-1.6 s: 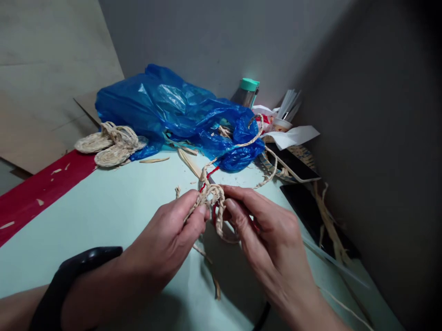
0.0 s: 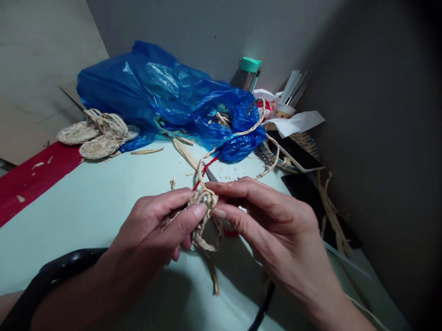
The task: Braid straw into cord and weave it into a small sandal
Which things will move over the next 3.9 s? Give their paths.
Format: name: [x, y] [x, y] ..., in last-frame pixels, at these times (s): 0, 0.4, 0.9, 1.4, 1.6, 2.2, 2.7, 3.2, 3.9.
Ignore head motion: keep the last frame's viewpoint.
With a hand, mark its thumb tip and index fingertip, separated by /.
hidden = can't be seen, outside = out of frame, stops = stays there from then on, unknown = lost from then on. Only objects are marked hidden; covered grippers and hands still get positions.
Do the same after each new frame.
woven straw sandal sole with trailing braided cord: [199, 208] [196, 216] [191, 235] [192, 235] [195, 234] [203, 222] [204, 223] [195, 239] [194, 240]
left hand: [209, 204]/[201, 229] [214, 212]/[203, 233] [219, 210]/[210, 243] [214, 211]/[225, 223] [203, 209]/[218, 212] [224, 231]/[216, 247] [227, 231]/[224, 245] [188, 177]/[199, 163] [169, 148]/[180, 141]
right hand: [217, 205]/[206, 194] [214, 215]/[207, 200] [212, 219]/[205, 201] [212, 222]/[211, 205] [215, 223]/[216, 204] [218, 225]/[215, 209] [220, 229]/[219, 211] [221, 216]/[224, 203] [234, 213]/[233, 177]

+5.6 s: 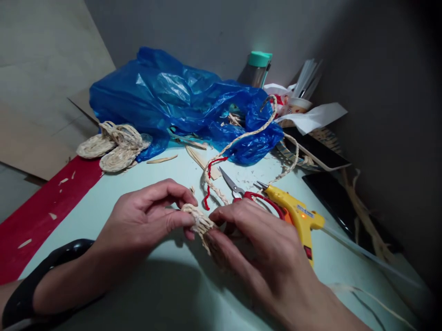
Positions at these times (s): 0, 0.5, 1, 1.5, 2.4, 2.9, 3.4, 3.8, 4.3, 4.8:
woven straw sandal sole with trailing braided cord: [206, 232] [206, 229] [203, 239] [207, 220] [212, 221] [209, 213] [218, 223] [216, 227] [218, 235] [216, 232]
left hand: [201, 216]/[192, 209] [206, 219]/[196, 212] [202, 209]/[196, 204] [187, 193]/[182, 190] [183, 219]/[207, 201] [178, 217]/[195, 193] [188, 229]/[205, 211] [181, 230]/[208, 212] [186, 232]/[201, 214] [186, 222]/[201, 210]
right hand: [214, 235]/[212, 233] [216, 226]/[213, 233] [210, 227]/[207, 246] [209, 238]/[213, 199] [235, 232]/[229, 209] [221, 224]/[221, 206] [221, 235]/[224, 212] [218, 243]/[223, 221] [215, 252]/[221, 229] [215, 249]/[215, 225]

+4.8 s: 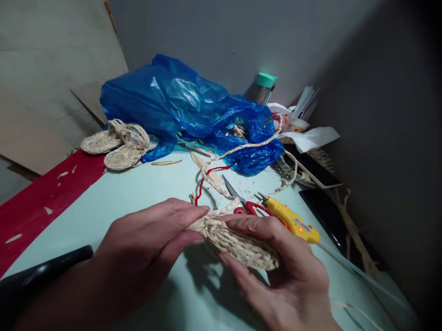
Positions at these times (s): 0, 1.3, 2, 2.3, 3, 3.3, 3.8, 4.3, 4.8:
woven straw sandal sole with trailing braided cord: [224, 239] [220, 247] [212, 267] [213, 260] [216, 237] [211, 215] [204, 219] [204, 223] [202, 224]
left hand: [194, 226]/[208, 216] [202, 242]/[204, 232] [216, 259]/[210, 238] [216, 265]/[206, 243] [218, 245]/[218, 233] [216, 229]/[219, 212] [205, 208]/[209, 209] [204, 213]/[207, 206] [211, 223]/[212, 205]
right hand: [223, 255]/[228, 231] [215, 255]/[207, 240] [216, 283]/[205, 263] [212, 276]/[216, 243] [218, 234]/[223, 212] [207, 243]/[209, 216] [216, 244]/[208, 212] [221, 244]/[210, 234] [222, 245]/[210, 232]

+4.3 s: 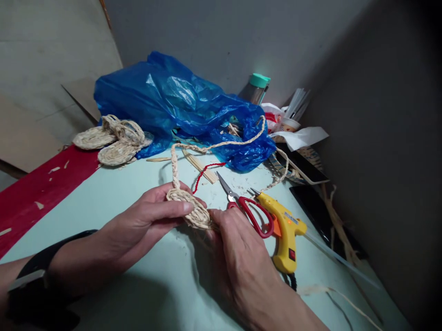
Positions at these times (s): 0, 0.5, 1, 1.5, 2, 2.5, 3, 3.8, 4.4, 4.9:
woven straw sandal sole with trailing braided cord: [198, 215] [195, 216] [196, 210] [199, 205] [197, 208] [200, 206] [202, 209] [196, 211] [195, 205] [185, 210]
left hand: [197, 205]/[200, 198] [204, 214]/[205, 198] [204, 214]/[199, 194] [199, 205]/[195, 200] [206, 213]/[206, 203] [205, 216]/[208, 200] [214, 216]/[210, 210] [204, 238]/[207, 206] [210, 229]/[205, 194] [206, 235]/[198, 198]
right hand: [214, 235]/[203, 225] [214, 236]/[203, 224] [209, 233]/[204, 214] [214, 227]/[208, 210] [205, 231]/[204, 207] [210, 231]/[209, 207] [215, 236]/[209, 215] [216, 241]/[210, 209] [217, 243]/[227, 191] [217, 237]/[212, 207]

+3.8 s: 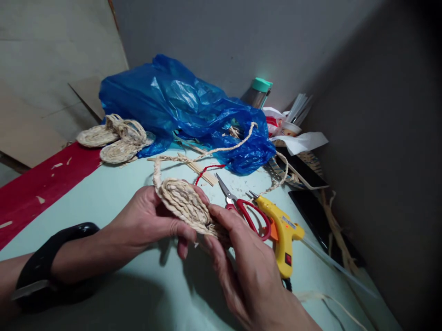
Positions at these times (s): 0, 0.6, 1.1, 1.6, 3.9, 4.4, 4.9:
woven straw sandal sole with trailing braided cord: [193, 211] [192, 205] [182, 209] [176, 208] [95, 231] hidden hidden
left hand: [199, 238]/[204, 207] [205, 229]/[202, 194] [202, 235]/[195, 198] [194, 229]/[189, 193] [87, 256]/[133, 211] unknown
right hand: [211, 241]/[206, 209] [212, 243]/[225, 192] [212, 237]/[208, 208] [209, 247]/[219, 194] outside outside/[156, 317] [216, 225]/[208, 227]

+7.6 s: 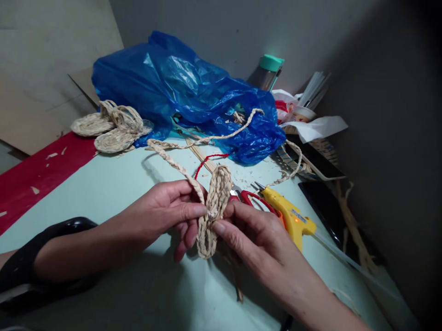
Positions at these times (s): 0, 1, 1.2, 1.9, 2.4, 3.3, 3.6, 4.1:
woven straw sandal sole with trailing braided cord: [213, 212] [214, 231] [214, 233] [220, 235] [221, 241] outside outside hidden
left hand: [213, 207]/[215, 210] [211, 225]/[206, 227] [212, 229]/[208, 226] [214, 225]/[211, 220] [213, 225]/[215, 232] outside/[189, 253] outside [113, 316]/[151, 281]
right hand: [212, 220]/[217, 241] [215, 229]/[219, 232] [215, 231]/[221, 235] [216, 237]/[224, 227] [218, 244]/[223, 232] unknown

